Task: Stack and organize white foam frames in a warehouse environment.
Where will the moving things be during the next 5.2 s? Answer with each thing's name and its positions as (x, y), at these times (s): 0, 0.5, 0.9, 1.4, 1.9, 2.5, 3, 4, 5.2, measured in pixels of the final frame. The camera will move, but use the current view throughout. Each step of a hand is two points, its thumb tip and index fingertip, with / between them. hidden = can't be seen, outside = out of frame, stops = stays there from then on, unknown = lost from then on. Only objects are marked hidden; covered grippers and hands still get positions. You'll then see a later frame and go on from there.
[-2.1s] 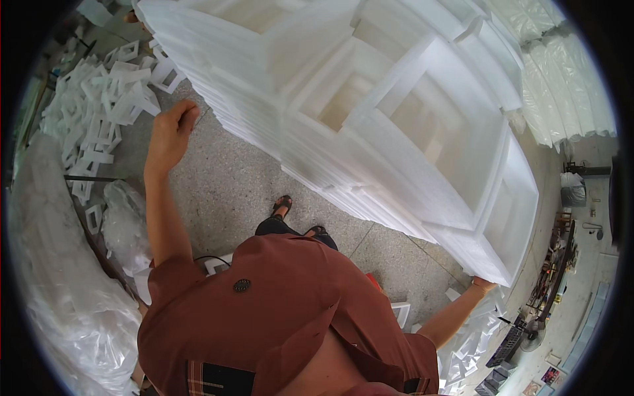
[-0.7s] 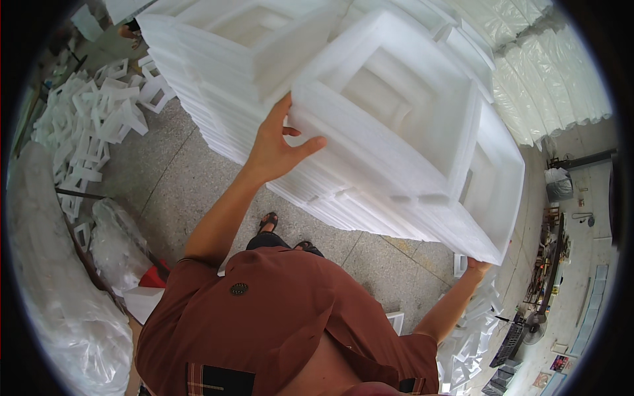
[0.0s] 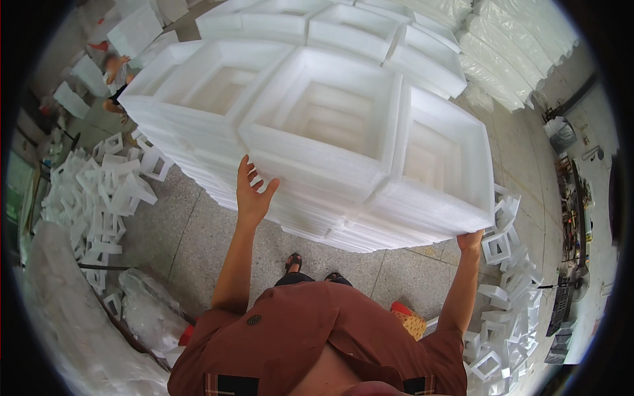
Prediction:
pair of white foam frames: (386, 124) (383, 128) (363, 123) (481, 89) (436, 123) (380, 117) (363, 127) stops
pair of white foam frames: (203, 79) (203, 79) (203, 79) (125, 52) (190, 61) (198, 88) (215, 69) stops
pair of white foam frames: (256, 18) (256, 18) (256, 18) (256, 18) (256, 18) (256, 18) (256, 18) (256, 18) outside
pair of white foam frames: (386, 42) (386, 42) (386, 42) (386, 42) (386, 42) (386, 42) (386, 42) (386, 42) (406, 13)
left hand: (275, 180)/(247, 157) (259, 178)/(235, 157) (159, 120)/(159, 86) (112, 81)/(113, 71) (133, 110)/(143, 94) (148, 119)/(162, 113) (176, 138)/(156, 116) (205, 25)/(208, 11) outside
right hand: (480, 213)/(465, 202) (489, 213)/(474, 202) (399, 201)/(414, 148) (514, 136)/(520, 119) (466, 195)/(467, 165) (410, 183)/(405, 157) (394, 228)/(393, 215) (444, 121)/(445, 84) (433, 38)/(438, 23)

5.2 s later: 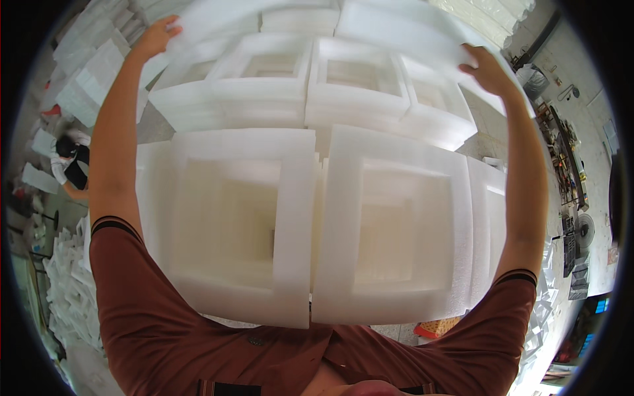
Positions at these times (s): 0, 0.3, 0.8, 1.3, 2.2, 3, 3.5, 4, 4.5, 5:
pair of white foam frames: (243, 14) (203, 13) (215, 32) (219, 53) (225, 51) (233, 50) stops
pair of white foam frames: (431, 35) (489, 17) (409, 41) (398, 52) (393, 58) (399, 63) stops
left hand: (179, 28)/(176, 20) outside (184, 42)/(188, 42) (187, 73)/(193, 79) (185, 56)/(188, 64) (185, 53)/(181, 69) (147, 32)/(136, 43) (434, 282)/(461, 244) (373, 321)/(372, 316) (354, 321)/(343, 316)
right hand: (458, 63)/(460, 41) (514, 12)/(506, 9) (440, 53)/(427, 46) (439, 67)/(420, 72) (413, 88)/(426, 63) (420, 92)/(425, 72) (464, 85)/(470, 63) (537, 234)/(521, 218) (472, 288)/(488, 248) (484, 287)/(494, 248)

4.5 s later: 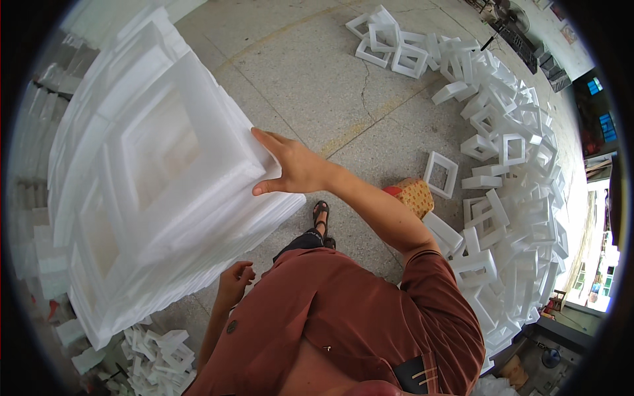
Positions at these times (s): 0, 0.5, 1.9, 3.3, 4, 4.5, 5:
left hand: (251, 272)/(252, 267) (282, 270)/(275, 270) (281, 47)/(275, 47) unknown
right hand: (255, 193)/(252, 129) (286, 174)/(256, 122) (348, 41)/(346, 36) (375, 126)/(376, 139) (451, 167)/(453, 177) (459, 153)/(456, 158) (491, 163)/(489, 169)

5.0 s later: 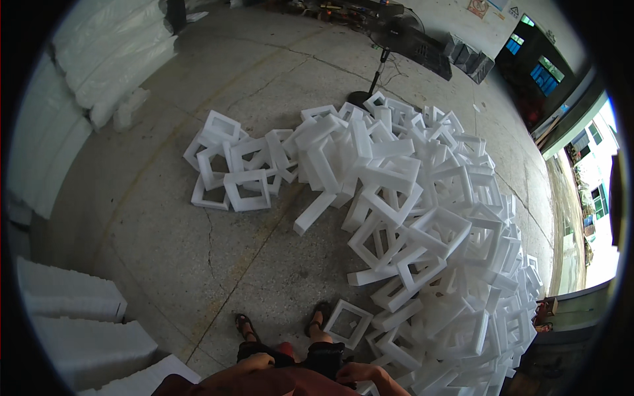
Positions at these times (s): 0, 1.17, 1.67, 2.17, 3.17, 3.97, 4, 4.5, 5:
red stool with yellow patterned cover: (285, 351) (291, 365) (291, 333) stops
white square foam frame: (315, 213) (315, 213) (317, 216) (336, 220) (320, 224) stops
white square foam frame: hidden hidden hidden (380, 215) (380, 215) (336, 247) (333, 248) (302, 250) (271, 263)
left hand: (272, 365)/(272, 362) (307, 379)/(308, 381) (278, 350)/(279, 353) (222, 353)/(222, 356) (276, 339)/(271, 330) (288, 374)/(286, 373) (288, 374)/(286, 372) (284, 367)/(281, 364) (270, 340)/(267, 336)
right hand: (336, 379)/(337, 382) (300, 356)/(292, 351) (323, 221)/(313, 201) (356, 245)/(354, 236) (378, 220)/(382, 207) (343, 263)/(339, 247) (342, 259)/(337, 245) (313, 254)/(311, 235) (294, 262)/(284, 255)

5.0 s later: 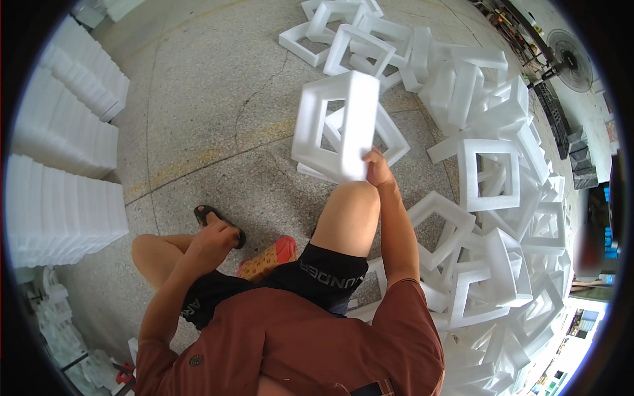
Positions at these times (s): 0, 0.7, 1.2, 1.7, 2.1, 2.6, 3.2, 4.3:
white square foam frame: (319, 163) (318, 139) (315, 135) (254, 148) stops
white square foam frame: (371, 136) (371, 136) (371, 136) (330, 136) (324, 144) (321, 150) stops
white square foam frame: (337, 127) (430, 171) (396, 177) (396, 177) (396, 177) (398, 179) (348, 117) (268, 143)
white square foam frame: (488, 174) (488, 174) (488, 174) (488, 174) (488, 174) (488, 174) (488, 174) (440, 155)
left hand: (235, 244)/(237, 233) (294, 189)/(303, 173) (291, 181)/(302, 164) (252, 195)/(256, 183) (268, 190)/(278, 174) (283, 192)/(293, 174) (303, 146)/(316, 143) (272, 195)/(280, 182)
right hand: (362, 159)/(352, 142) (433, 210)/(431, 196) (367, 177)/(369, 155) (330, 173)/(328, 172) (324, 183)/(323, 168) (371, 218)/(386, 205) (412, 171)/(436, 158) (443, 176)/(450, 167)

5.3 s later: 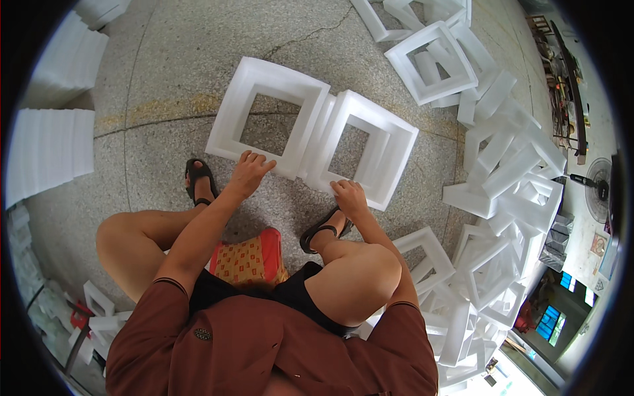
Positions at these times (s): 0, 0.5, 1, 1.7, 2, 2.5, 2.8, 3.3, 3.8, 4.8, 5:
white square foam frame: (421, 262) (421, 262) (416, 268) (455, 331) (455, 331) (455, 331) (439, 287) (422, 248) (420, 235) (429, 248) (472, 250)
white square foam frame: (485, 272) (485, 272) (485, 272) (485, 272) (456, 325) (460, 344) (482, 306) (269, 80) (262, 104) (270, 110) (268, 109)
left hand: (260, 167)/(271, 161) (261, 171)/(276, 152) (312, 183)/(332, 164) (384, 272)/(418, 264) (386, 265)/(417, 255) (411, 334)/(428, 348) (430, 298)/(443, 300) (236, 152)/(250, 138) (246, 154)/(255, 145) (241, 159)/(254, 148) (242, 158)/(256, 148)
right hand: (335, 192)/(332, 183) (370, 216)/(387, 199) (389, 281)/(397, 290) (409, 275)/(428, 275) (430, 303)/(448, 300) (388, 350)/(405, 350) (414, 333)/(432, 346) (418, 262)/(410, 263) (402, 261)/(396, 260) (419, 275)/(411, 263) (455, 302)/(454, 279)

